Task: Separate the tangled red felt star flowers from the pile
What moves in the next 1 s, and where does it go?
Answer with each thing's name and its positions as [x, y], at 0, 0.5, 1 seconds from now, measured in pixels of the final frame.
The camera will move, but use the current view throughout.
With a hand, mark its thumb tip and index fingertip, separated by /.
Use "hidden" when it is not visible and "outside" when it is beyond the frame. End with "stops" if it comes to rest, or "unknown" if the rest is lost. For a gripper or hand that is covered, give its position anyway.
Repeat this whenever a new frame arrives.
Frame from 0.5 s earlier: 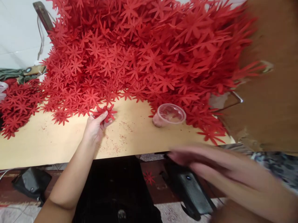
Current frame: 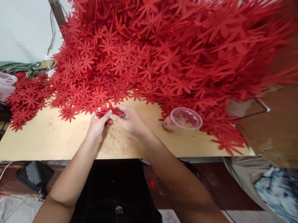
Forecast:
red felt star flower bunch: [109, 114] [113, 112] [115, 108]
left hand: [116, 110]/[111, 112] [114, 107]/[113, 114] [116, 105]/[115, 107]
right hand: [107, 118]/[107, 113] [111, 110]/[114, 110] [113, 101]/[119, 112]

